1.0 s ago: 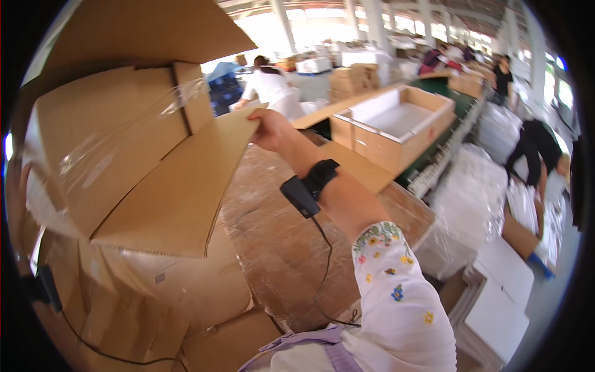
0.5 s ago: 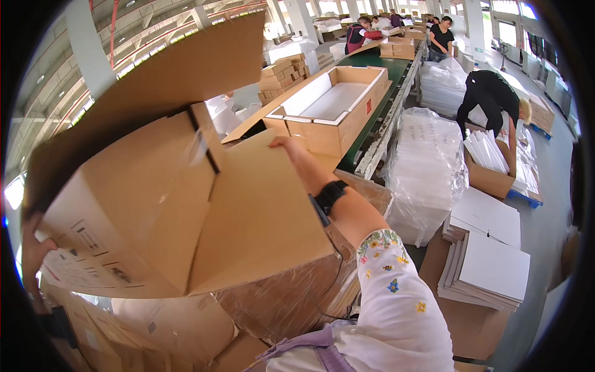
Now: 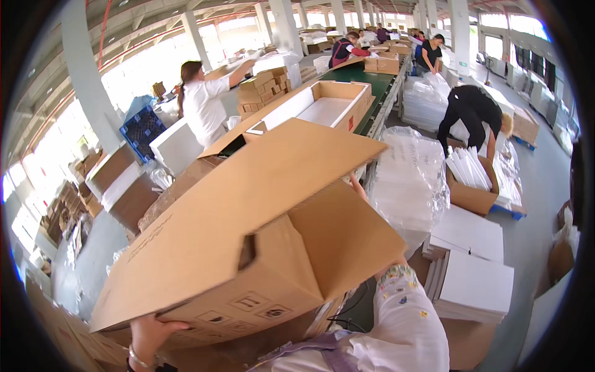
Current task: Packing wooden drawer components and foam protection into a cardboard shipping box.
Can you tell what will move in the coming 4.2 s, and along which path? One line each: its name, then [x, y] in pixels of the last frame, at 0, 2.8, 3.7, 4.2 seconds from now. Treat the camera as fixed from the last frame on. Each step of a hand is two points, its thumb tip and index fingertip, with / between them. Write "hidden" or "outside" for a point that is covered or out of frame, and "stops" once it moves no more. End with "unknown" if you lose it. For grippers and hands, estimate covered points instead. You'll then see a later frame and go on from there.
foam-lined cardboard shipping box: [246, 237] [187, 293] stops
left hand: [189, 330]/[164, 300] [323, 221]/[319, 219] [437, 242]/[434, 243] [429, 232]/[422, 233]
right hand: [352, 178]/[336, 181] [358, 262]/[358, 255] [451, 308]/[447, 311] [447, 309]/[441, 315]

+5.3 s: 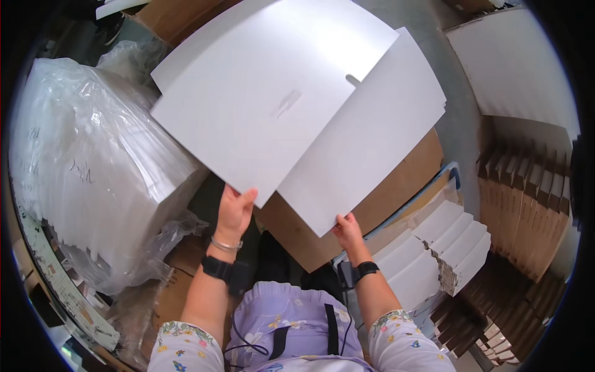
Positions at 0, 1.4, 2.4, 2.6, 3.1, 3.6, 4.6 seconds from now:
white panel with notch: [274, 98] [321, 206] outside outside outside outside outside
left hand: [254, 190]/[244, 166] [254, 266]/[255, 258] outside outside outside outside outside
right hand: [337, 213]/[337, 209] [393, 211]/[377, 207] outside outside outside outside [114, 219]/[107, 210]

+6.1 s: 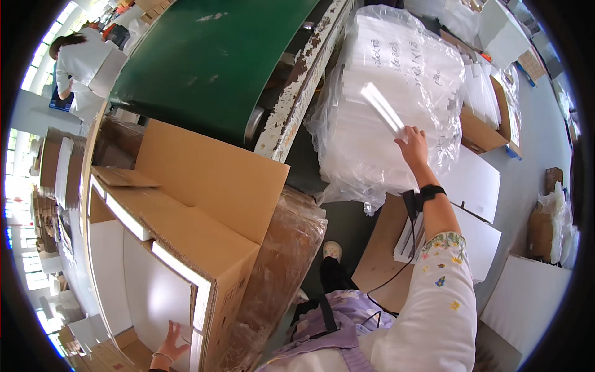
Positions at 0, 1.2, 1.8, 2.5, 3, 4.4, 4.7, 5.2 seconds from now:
white foam strip: [387, 109] [153, 299] hidden hidden hidden [155, 318] stops
white foam strip: [381, 113] [160, 303] hidden hidden hidden [162, 322] stops
white wooden slat with hole: hidden hidden hidden [368, 331] [367, 332] outside [143, 368] [164, 353]
white wooden slat with hole: hidden hidden hidden outside outside outside outside [145, 249]
white wooden slat with hole: hidden hidden hidden hidden hidden outside outside [158, 356]
white wooden slat with hole: hidden hidden hidden hidden hidden outside [159, 351] [162, 226]
left hand: [190, 349]/[176, 324] [167, 314]/[153, 302] [363, 358]/[367, 352] [369, 331]/[372, 324] [369, 333]/[370, 326] outside [145, 369]/[145, 367] [166, 355]/[166, 357]
right hand: [398, 142]/[405, 131] [355, 344]/[351, 339] outside outside/[340, 369] outside/[344, 370] outside [173, 335]/[178, 324] [171, 216]/[176, 200]

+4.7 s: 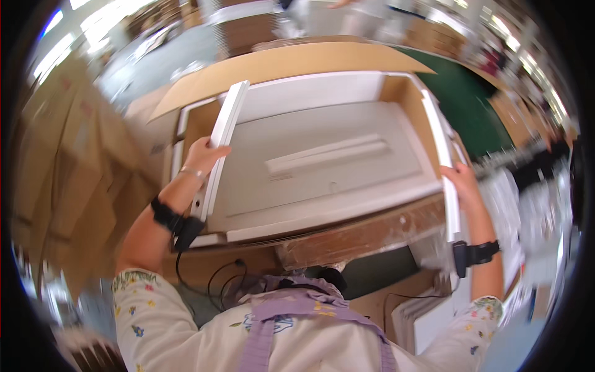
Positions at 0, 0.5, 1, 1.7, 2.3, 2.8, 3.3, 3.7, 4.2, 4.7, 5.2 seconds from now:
white foam strip: [324, 149] [324, 149] [324, 149] [324, 149] [324, 149] [309, 158] [380, 139] [390, 138] [398, 141] [409, 145] [413, 147]
white foam strip: [329, 158] [329, 158] [329, 158] [329, 158] [329, 158] [311, 167] [217, 173] [217, 175] [216, 174] [207, 180] [211, 180]
white wooden slat with hole: [218, 149] [205, 176] [217, 156] [213, 169] stops
white wooden slat with hole: [446, 163] [413, 138] [413, 132] stops
white wooden slat with hole: [226, 151] [211, 171] [225, 153] [295, 220] [291, 217] [288, 208] stops
white wooden slat with hole: [442, 163] [409, 135] [409, 130] [383, 194] [383, 195] [382, 189] stops
left hand: [229, 151]/[222, 151] [209, 181]/[200, 181] [220, 173]/[210, 162] [279, 230]/[283, 218] [277, 225]/[280, 213] [316, 174]/[316, 169] [217, 199]/[213, 200] [218, 199]/[211, 200] [215, 195]/[208, 187] [206, 197]/[204, 196] [205, 196]/[203, 194]
right hand: [443, 170]/[444, 171] [411, 141]/[417, 140] [411, 144]/[419, 139] [400, 203]/[395, 195] [401, 200]/[400, 190] [351, 151]/[348, 146] [399, 154]/[401, 149] [405, 154]/[409, 148] [409, 158]/[412, 150] [415, 161]/[422, 163] [417, 157]/[420, 152]

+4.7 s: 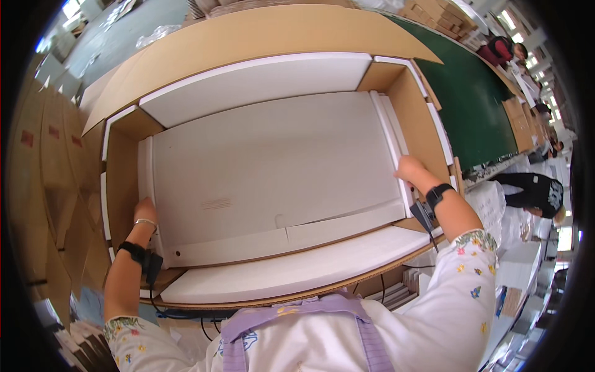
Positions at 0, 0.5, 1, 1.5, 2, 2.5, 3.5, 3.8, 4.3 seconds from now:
foam-lined cardboard shipping box: [274, 177] [274, 177] [274, 177] [269, 170] [285, 148] [282, 138] [284, 131] [286, 128] [270, 152]
white foam strip: [150, 191] [153, 190] [160, 193] [149, 204] stops
left hand: [153, 206]/[151, 203] [152, 203]/[150, 201] [164, 203]/[152, 205] [127, 256]/[109, 238] [132, 234]/[117, 217] [136, 222]/[120, 205] [137, 219]/[126, 207] [139, 220]/[128, 206] [136, 215]/[121, 199]
right hand: [397, 172]/[406, 176] [402, 167]/[406, 161] [403, 163]/[406, 163] [394, 256]/[392, 228] [387, 249]/[386, 242] [385, 229]/[389, 215] [394, 218]/[402, 204] [394, 220]/[405, 203] [303, 246]/[333, 238]

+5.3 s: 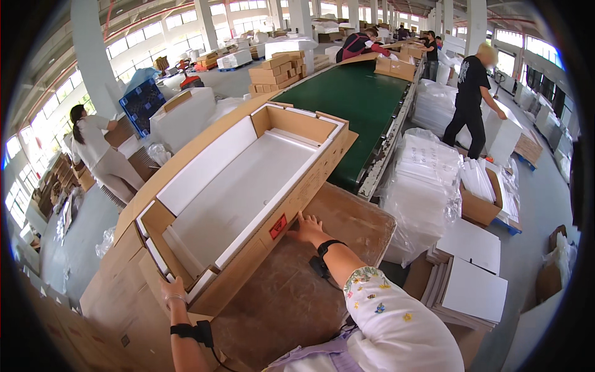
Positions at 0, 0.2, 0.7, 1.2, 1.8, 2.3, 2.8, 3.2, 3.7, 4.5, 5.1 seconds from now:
left hand: [178, 280]/[159, 277] [178, 278]/[158, 277] [172, 274]/[154, 275] [173, 301]/[162, 298] [223, 362]/[211, 356] outside/[211, 369] outside/[210, 371] outside unknown
right hand: [289, 234]/[303, 211] [296, 249]/[301, 226] [292, 269]/[290, 249] [292, 277]/[288, 249] [303, 273]/[287, 239] [274, 258]/[286, 229] [272, 256]/[289, 228] [274, 252]/[287, 224] [283, 247]/[286, 221] [284, 246]/[287, 221] [279, 253]/[284, 229]

